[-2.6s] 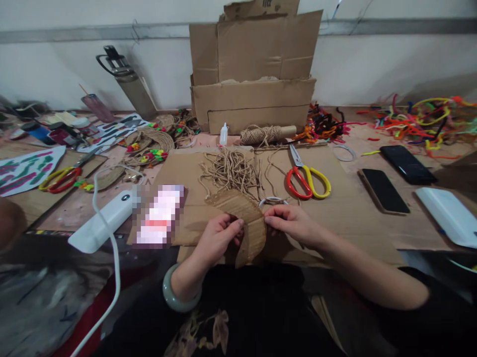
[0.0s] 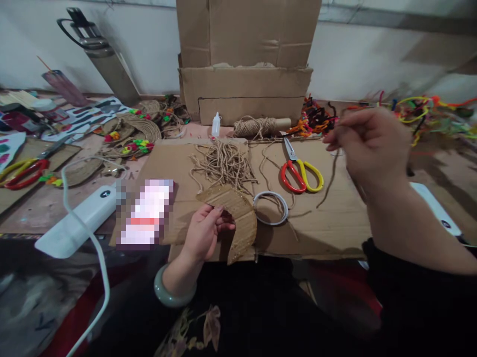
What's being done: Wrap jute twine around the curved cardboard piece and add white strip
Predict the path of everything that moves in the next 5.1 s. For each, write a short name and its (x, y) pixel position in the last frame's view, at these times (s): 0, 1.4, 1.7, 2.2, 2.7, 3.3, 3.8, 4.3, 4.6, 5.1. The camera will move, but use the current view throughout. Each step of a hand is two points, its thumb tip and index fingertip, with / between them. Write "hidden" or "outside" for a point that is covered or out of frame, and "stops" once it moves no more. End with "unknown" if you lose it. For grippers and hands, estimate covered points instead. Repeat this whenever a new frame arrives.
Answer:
curved cardboard piece: (240, 212) (240, 211) (240, 211) (239, 211) (245, 217) (247, 217) (242, 231) (243, 233) stops
jute twine strand: hidden hidden (255, 187) (249, 189) (235, 194) (240, 194) (232, 207) stops
left hand: (227, 206)/(223, 208) (226, 205)/(223, 209) (227, 206)/(224, 209) (228, 207)/(227, 214) (237, 214)/(237, 220) (231, 209)/(234, 210) (239, 216)/(245, 213) (242, 217)/(247, 214) (244, 218)/(249, 216) (245, 220)/(248, 220)
right hand: (334, 130)/(334, 125) (285, 180)/(284, 183) (264, 184)/(265, 186) (249, 181)/(249, 183) (240, 192)/(239, 195) (242, 192)/(241, 194) (240, 207)/(235, 208) (239, 210)/(236, 209) stops

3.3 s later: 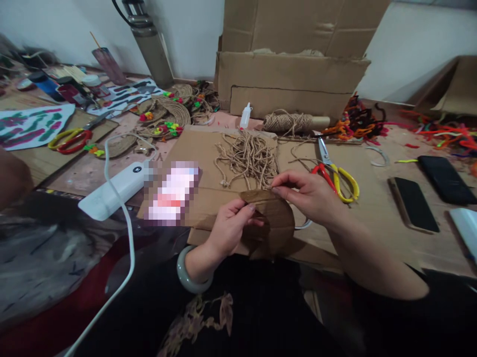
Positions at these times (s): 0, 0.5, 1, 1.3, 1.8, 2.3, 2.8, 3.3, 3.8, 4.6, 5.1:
curved cardboard piece: (274, 215) (269, 229) (271, 231) (273, 232) (273, 234) (277, 228) (282, 230) (280, 236) (275, 238) (280, 232) (284, 233)
jute twine strand: (270, 190) (262, 202) (262, 203) (263, 204) (263, 206) (269, 206) (270, 208) (267, 211) (262, 211) (270, 209) (273, 210)
left hand: (258, 204)/(261, 206) (268, 213)/(274, 211) (272, 215)/(276, 213) (275, 216)/(279, 215) (275, 219)/(276, 219) (266, 219)/(272, 212) (265, 221)/(271, 214) (270, 223)/(276, 224) (275, 223)/(276, 232) (268, 221)/(275, 218) (268, 222)/(273, 222)
right hand: (272, 189)/(271, 191) (272, 204)/(265, 204) (271, 207)/(266, 205) (273, 208)/(267, 207) (271, 210)/(267, 207) (284, 207)/(276, 199) (286, 205)/(277, 206) (278, 212)/(277, 214) (271, 214)/(272, 217) (291, 219)/(285, 198) (294, 205)/(277, 204)

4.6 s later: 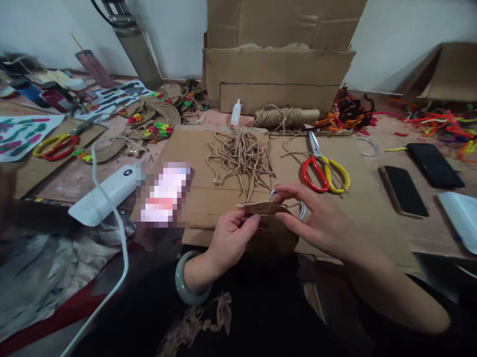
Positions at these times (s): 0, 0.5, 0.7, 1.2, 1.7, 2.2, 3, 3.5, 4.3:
curved cardboard piece: (271, 226) (275, 226) (271, 224) (268, 223) (268, 222) (270, 233) (275, 236) (277, 240) (268, 230)
jute twine strand: (261, 204) (263, 205) (261, 204) (259, 202) (257, 201) (261, 213) (260, 217) (259, 218) (259, 211)
left hand: (259, 216)/(267, 213) (259, 217)/(265, 216) (255, 215)/(261, 212) (252, 214)/(257, 214) (251, 213)/(258, 215) (252, 216)/(257, 210) (251, 217)/(255, 225) (249, 221)/(254, 226) (244, 212)/(246, 219)
right hand: (281, 212)/(275, 192) (283, 198)/(268, 199) (278, 204)/(272, 205) (274, 203)/(276, 207) (270, 200)/(265, 205) (271, 213)/(268, 219) (271, 215)/(269, 222) (270, 215)/(267, 223) (280, 215)/(274, 213)

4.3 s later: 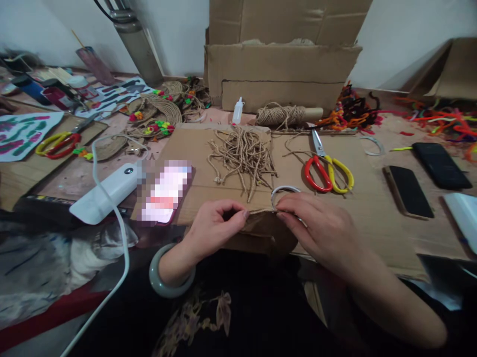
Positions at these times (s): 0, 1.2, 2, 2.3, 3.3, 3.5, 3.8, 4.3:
curved cardboard piece: (270, 230) (273, 239) (272, 241) (270, 233) (268, 229) (264, 229) (261, 237) (262, 226)
jute twine strand: (261, 210) (262, 219) (264, 220) (265, 214) (263, 211) (263, 212) (262, 218) (266, 210)
left hand: (246, 212)/(248, 219) (250, 218)/(251, 227) (261, 221)/(261, 230) (255, 215)/(258, 223) (254, 214)/(256, 220) (253, 215)/(255, 221) (259, 219)/(261, 229) (255, 214)/(260, 220)
right hand: (283, 215)/(276, 212) (277, 217)/(274, 221) (272, 221)/(266, 224) (284, 217)/(278, 216) (280, 211)/(274, 212) (278, 211)/(275, 215) (269, 218)/(266, 222) (283, 215)/(279, 213)

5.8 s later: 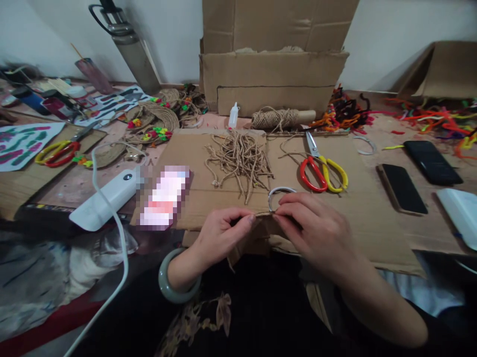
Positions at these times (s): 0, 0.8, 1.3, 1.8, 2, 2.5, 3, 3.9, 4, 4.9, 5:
curved cardboard piece: (258, 230) (258, 239) (258, 230) (258, 235) (257, 242) (260, 230) stops
left hand: (253, 217)/(259, 221) (260, 225)/(265, 233) (253, 217)/(259, 221) (255, 221)/(261, 227) (261, 225)/(266, 232) (253, 216)/(259, 222) (251, 216)/(256, 223) (255, 218)/(261, 225) (255, 218)/(260, 224) (256, 216)/(263, 218) (256, 215)/(262, 218)
right hand: (278, 216)/(277, 215) (269, 224)/(265, 224) (282, 217)/(278, 216) (279, 216)/(276, 218) (272, 221)/(270, 223) (291, 218)/(286, 216) (290, 216)/(290, 216) (292, 215)/(285, 209) (292, 215)/(286, 210) (284, 208)/(285, 207) (292, 203)/(285, 204)

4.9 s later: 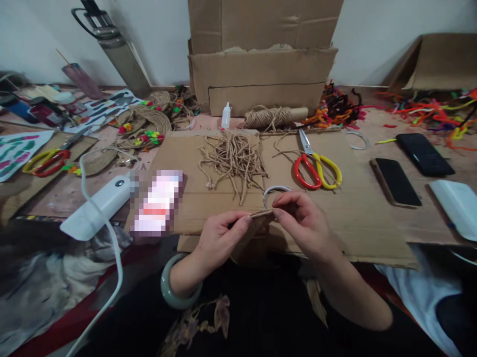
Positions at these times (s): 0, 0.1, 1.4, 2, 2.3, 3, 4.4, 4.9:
curved cardboard piece: (255, 230) (255, 230) (253, 248) (254, 247) (254, 246) (255, 237) stops
right hand: (277, 209)/(278, 208) (285, 203)/(278, 205) (267, 215)/(266, 227) (261, 221)/(262, 225) (262, 220)/(261, 225) (275, 205)/(273, 217) (276, 207)/(275, 215) (273, 211)/(272, 217)

